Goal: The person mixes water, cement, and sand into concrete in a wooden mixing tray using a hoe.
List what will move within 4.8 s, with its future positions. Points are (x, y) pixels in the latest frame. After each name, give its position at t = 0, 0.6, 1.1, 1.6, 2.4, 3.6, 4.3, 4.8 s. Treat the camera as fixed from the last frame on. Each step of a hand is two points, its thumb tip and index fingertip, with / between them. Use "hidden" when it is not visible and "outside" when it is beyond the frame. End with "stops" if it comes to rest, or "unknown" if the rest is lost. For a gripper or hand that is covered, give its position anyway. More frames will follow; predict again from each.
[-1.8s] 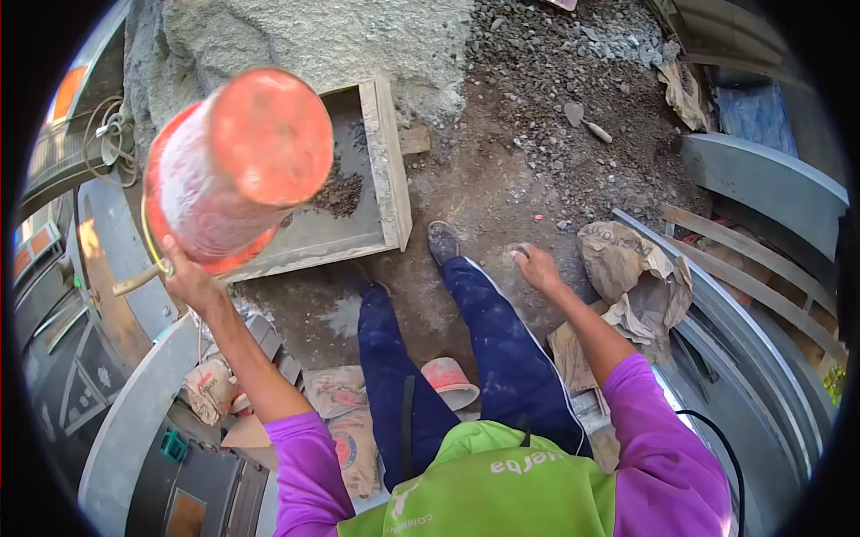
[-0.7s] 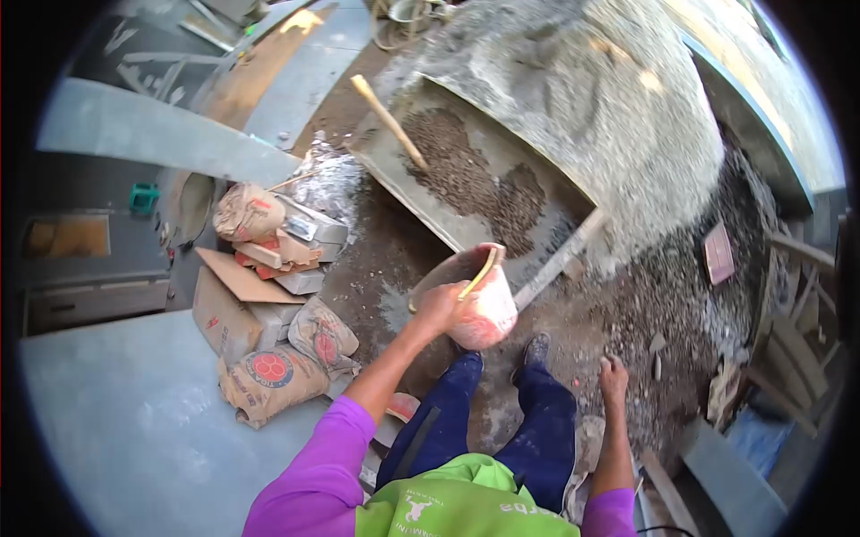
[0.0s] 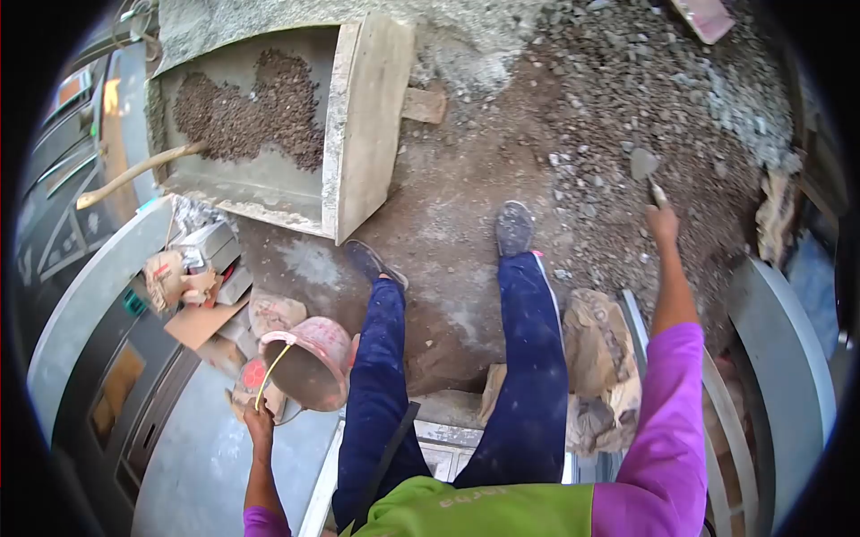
red bucket with yellow handle: (309, 364) (325, 354) (283, 304) (292, 283) stops
metal trowel with wooden handle: (650, 179) (587, 178) (311, 296) (316, 279) stops
hoe with long wooden handle: (145, 165) (145, 165) (145, 165) (145, 165) (138, 169) (236, 187) (321, 144) (322, 132)
left hand: (257, 395)/(264, 402) (284, 391)/(288, 400) (248, 343)/(249, 339) (294, 334)/(294, 328) (85, 193)/(80, 182) (196, 267)/(193, 270) (296, 245)/(305, 255) (283, 274)/(294, 280)
right hand: (650, 205)/(657, 199) (590, 211)/(596, 206) (275, 338)/(288, 334) (260, 281)/(274, 274) (273, 178)/(290, 171) (191, 174)/(201, 170) (231, 182)/(240, 175) (241, 168)/(246, 168)

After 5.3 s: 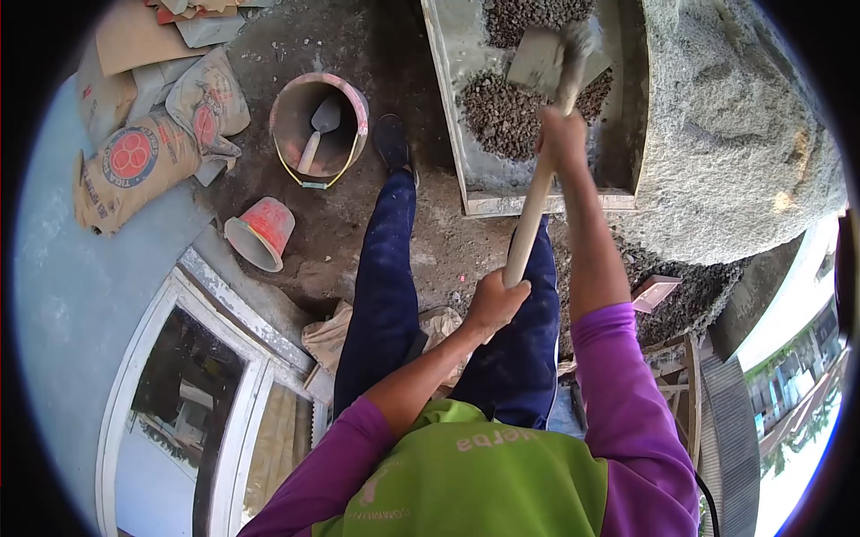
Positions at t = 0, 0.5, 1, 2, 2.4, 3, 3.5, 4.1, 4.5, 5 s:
hoe with long wooden handle: (550, 150) (601, 132) (587, 142) (530, 142) (522, 105) (520, 174) (529, 98) (522, 80) (583, 96) (613, 130)
left hand: (526, 283)/(517, 293) (581, 276)/(574, 284) (584, 300)/(577, 309) (509, 288)/(503, 294) (501, 242)/(496, 249) (523, 310)/(515, 319) (546, 238)/(538, 249) (528, 210)/(519, 220) (575, 247)/(568, 260) (605, 284)/(594, 285)
right hand: (542, 117)/(544, 128) (593, 92)/(595, 106) (580, 115)/(585, 120) (521, 115)/(525, 126) (511, 72)/(516, 85) (507, 144)/(520, 151) (505, 54)/(517, 67) (495, 33)/(509, 43) (559, 49)/(568, 61) (599, 103)/(604, 109)

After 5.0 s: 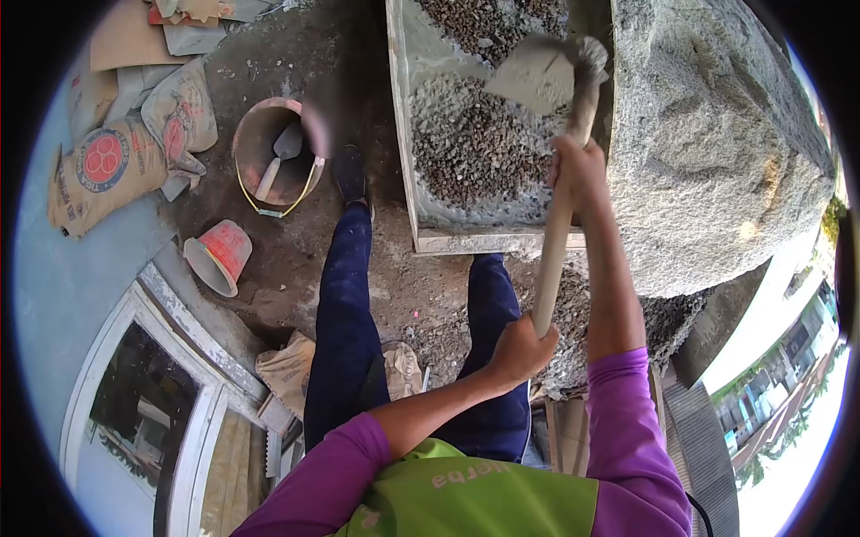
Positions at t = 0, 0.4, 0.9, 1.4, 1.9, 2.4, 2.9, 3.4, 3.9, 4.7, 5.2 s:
hoe with long wooden handle: (570, 168) (592, 167) (589, 188) (579, 189) (537, 170) (529, 202) (497, 225) (502, 212) (576, 147) (512, 152) (476, 126)
left hand: (553, 326)/(542, 327) (604, 300)/(597, 300) (597, 334)/(588, 337) (561, 345)/(550, 344) (501, 333)/(490, 330) (481, 369)/(473, 368) (477, 388)/(470, 388) (507, 354)/(497, 363) (578, 284)/(572, 291) (485, 323)/(476, 329) (464, 278)/(456, 286)
right hand: (555, 140)/(560, 146) (574, 130)/(577, 146) (573, 153)/(576, 169) (573, 140)/(570, 153) (535, 109)/(534, 124) (527, 164)/(526, 178) (490, 185)/(489, 197) (492, 160)/(494, 175) (562, 94)/(564, 111) (504, 120)/(506, 136) (471, 90)/(474, 106)

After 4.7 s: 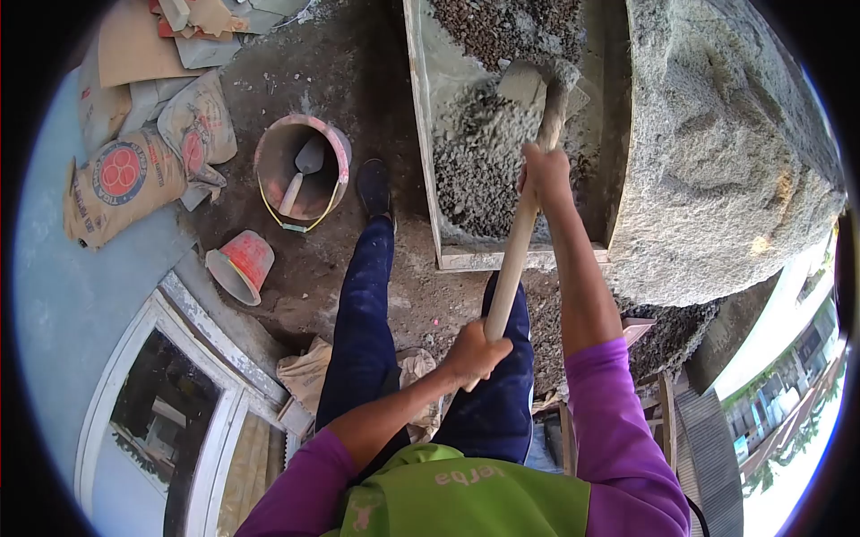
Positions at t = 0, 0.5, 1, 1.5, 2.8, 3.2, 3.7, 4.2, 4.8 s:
hoe with long wooden handle: (535, 181) (499, 154) (503, 117) (581, 110) (505, 116) (596, 123) (591, 176) (536, 247) (575, 252)
left hand: (507, 344)/(498, 349) (487, 302)/(480, 310) (503, 262)/(493, 270) (557, 265)/(547, 269) (515, 261)/(506, 268) (586, 292)/(577, 294) (565, 339)/(555, 344) (510, 403)/(504, 406) (577, 393)/(571, 401)
right hand: (526, 147)/(528, 163) (494, 115)/(496, 130) (494, 66)/(497, 85) (571, 61)/(574, 78) (492, 68)/(496, 86) (584, 64)/(588, 93) (581, 135)/(582, 151) (528, 216)/(526, 230) (563, 210)/(567, 223)

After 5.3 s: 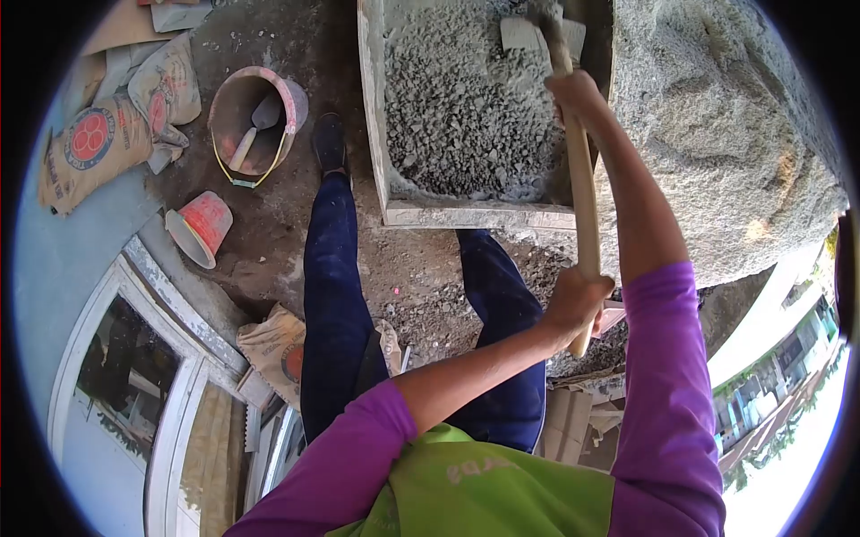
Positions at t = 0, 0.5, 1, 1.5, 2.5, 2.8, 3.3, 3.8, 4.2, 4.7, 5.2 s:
hoe with long wooden handle: (576, 141) (467, 151) (536, 164) (474, 105) (509, 84) (535, 152) (447, 83) (536, 79) (511, 42) (488, 171) (497, 80)
left hand: (610, 285)/(605, 300) (373, 354)/(367, 352) (540, 310)/(529, 323) (403, 356)/(401, 346) (457, 337)/(445, 334) (535, 300)/(526, 308) (365, 355)/(360, 344) (520, 237)/(512, 241) (491, 270)/(479, 272) (550, 346)/(543, 363) (495, 250)/(480, 254)
right hand: (547, 80)/(552, 96) (490, 91)/(492, 102) (523, 106)/(530, 120) (483, 35)/(485, 50) (514, 8)/(514, 25) (523, 93)/(528, 107) (458, 36)/(463, 52) (525, 42)/(531, 59) outside (461, 134)/(471, 149) outside/(494, 8)

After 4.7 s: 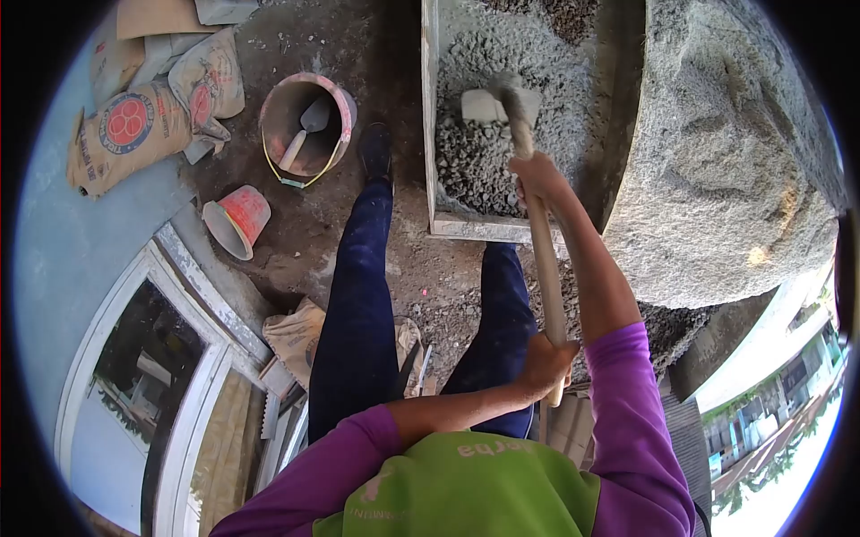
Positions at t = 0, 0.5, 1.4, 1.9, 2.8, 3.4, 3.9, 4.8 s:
hoe with long wooden handle: (535, 201) (553, 133) (553, 122) (537, 237) (526, 237) (554, 145) (527, 243) (489, 204)
left hand: (575, 345)/(569, 358) (544, 269)/(532, 271) (540, 264)/(526, 266) (574, 368)/(568, 374) (574, 358)/(570, 365) (538, 290)/(525, 295) (556, 366)/(549, 373) (520, 329)/(511, 337)
right hand: (511, 165)/(518, 178) (548, 49)/(549, 58) (549, 28)/(553, 38) (511, 187)/(515, 194) (495, 187)/(502, 193) (548, 47)/(551, 60) (506, 192)/(509, 200) (471, 154)/(476, 163)

